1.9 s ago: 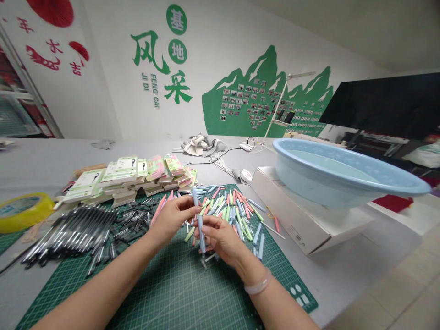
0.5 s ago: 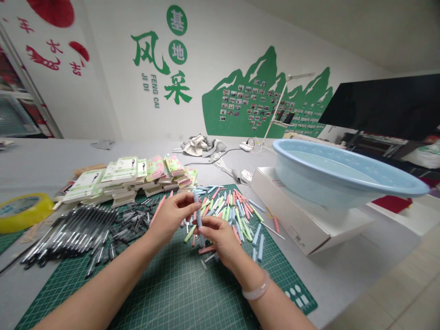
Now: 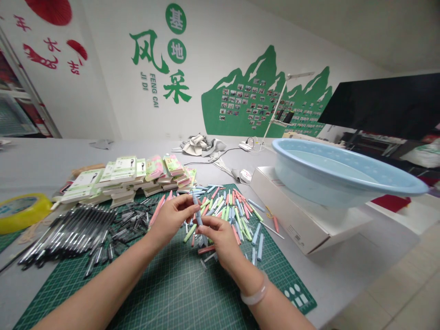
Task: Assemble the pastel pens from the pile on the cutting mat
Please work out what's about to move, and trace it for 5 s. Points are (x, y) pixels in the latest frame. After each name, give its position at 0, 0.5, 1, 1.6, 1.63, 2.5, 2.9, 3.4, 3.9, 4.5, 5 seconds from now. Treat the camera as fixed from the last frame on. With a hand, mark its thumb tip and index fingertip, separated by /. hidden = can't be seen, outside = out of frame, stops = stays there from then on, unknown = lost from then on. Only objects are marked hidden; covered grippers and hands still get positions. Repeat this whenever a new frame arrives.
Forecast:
light blue pen front section with refill: (195, 202) (190, 202) (188, 202) (190, 200) (190, 200) (171, 248) (164, 250) stops
light blue pen barrel: (201, 225) (202, 222) (202, 222) (203, 226) (203, 227) (212, 230) (211, 232) (211, 229) (205, 221) (205, 214) (209, 206)
left hand: (200, 207)/(199, 210) (200, 207)/(199, 210) (200, 207)/(199, 209) (198, 201)/(199, 201) (198, 201)/(199, 200) (178, 243)/(173, 243) (189, 223)/(185, 226) (212, 238)/(217, 218) (200, 213)/(203, 209) (199, 204)/(201, 201) (205, 193)/(206, 190)
right hand: (199, 228)/(196, 224) (201, 225)/(197, 222) (201, 226)/(197, 221) (201, 226)/(200, 216) (201, 226)/(200, 216) (211, 220)/(211, 212) (209, 223)/(209, 217) (209, 221)/(208, 217) (211, 220)/(208, 216) (211, 220)/(210, 215) (215, 216)/(214, 211)

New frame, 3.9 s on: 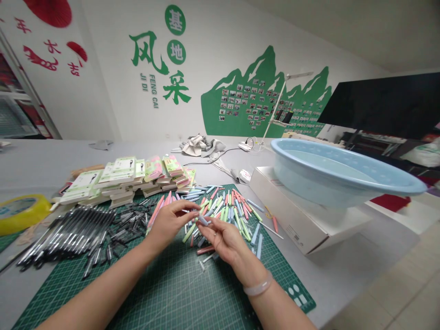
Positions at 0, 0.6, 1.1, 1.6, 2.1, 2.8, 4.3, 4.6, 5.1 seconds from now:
light blue pen barrel: (203, 221) (203, 215) (207, 206) (203, 203) (202, 204) (203, 210) (201, 214) stops
left hand: (198, 213)/(201, 210) (197, 204)/(199, 202) (202, 194)/(204, 190) (194, 190)/(196, 186) (194, 192)/(195, 189) (194, 199)/(194, 197) (189, 207)/(190, 205) stops

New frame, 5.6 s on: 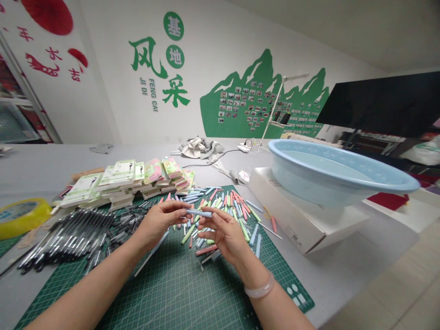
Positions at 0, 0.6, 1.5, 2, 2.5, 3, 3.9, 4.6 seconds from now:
light blue pen front section with refill: (156, 248) (156, 248) (163, 243) (173, 205) (192, 213) (194, 208) (195, 205) (192, 206)
light blue pen barrel: (200, 214) (203, 215) (204, 220) (200, 228) (199, 225) (198, 231) (203, 226) (202, 227)
left hand: (187, 211)/(190, 207) (192, 218)/(194, 214) (161, 244)/(159, 246) (180, 217)/(181, 209) (194, 219)/(195, 217) (198, 215)/(198, 213) (200, 207)/(199, 213) (197, 208)/(199, 211)
right hand: (214, 214)/(204, 208) (208, 221)/(204, 209) (204, 225)/(199, 219) (201, 229)/(195, 222) (199, 229)/(195, 224) (197, 230)/(193, 228) (204, 219)/(200, 223) (199, 221)/(197, 225)

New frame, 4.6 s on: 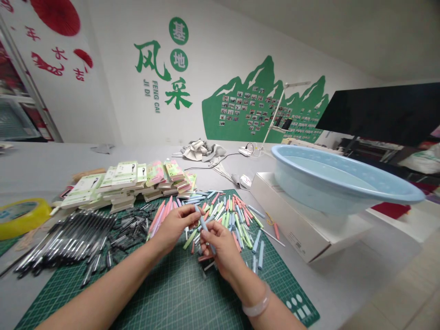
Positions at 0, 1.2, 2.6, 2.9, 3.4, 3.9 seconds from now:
light blue pen front section with refill: (198, 212) (189, 212) (168, 208) hidden hidden hidden
light blue pen barrel: (207, 234) (201, 227) (166, 225) hidden hidden hidden
left hand: (202, 213)/(203, 217) (189, 203)/(191, 205) (175, 202)/(170, 204) (175, 204)/(170, 201) (203, 224)/(203, 225) (211, 218)/(211, 217)
right hand: (204, 228)/(201, 231) (211, 230)/(201, 219) (231, 211)/(231, 208) (239, 209)/(239, 206) (243, 207)/(243, 205) (223, 220)/(220, 208)

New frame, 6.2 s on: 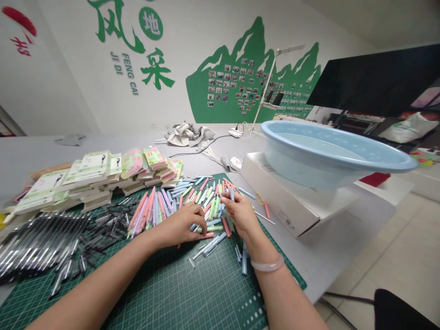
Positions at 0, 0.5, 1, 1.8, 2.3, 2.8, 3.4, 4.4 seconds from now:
left hand: (208, 238)/(207, 238) (195, 235)/(198, 235) (193, 217)/(199, 218) (206, 213)/(211, 214) (208, 216)/(209, 217) (205, 195)/(207, 193) (207, 197)/(210, 197) (204, 192)/(205, 193)

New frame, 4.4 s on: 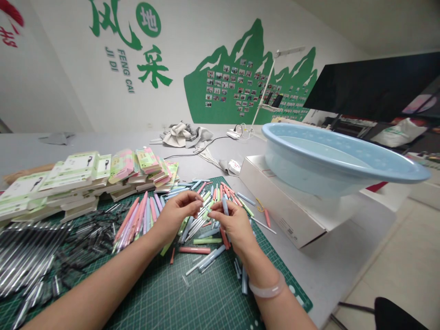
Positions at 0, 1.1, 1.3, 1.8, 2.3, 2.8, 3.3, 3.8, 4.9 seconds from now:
light blue pen barrel: (225, 207) (236, 201) (237, 201) (238, 200) (243, 199) (240, 201) (228, 210) (222, 213) (230, 205)
left hand: (201, 202)/(202, 203) (191, 246)/(198, 245) (199, 245)/(206, 248) (203, 238)/(210, 237) (218, 268)/(229, 261) (226, 260)/(233, 258) (236, 272)/(234, 273) (205, 215)/(207, 217) (205, 217)/(206, 217)
right hand: (211, 212)/(214, 209) (224, 203)/(223, 201) (225, 203)/(225, 200) (227, 202)/(226, 199) (232, 200)/(232, 197) (228, 204)/(229, 200) (218, 219)/(218, 216) (210, 220)/(209, 219) (218, 211)/(220, 210)

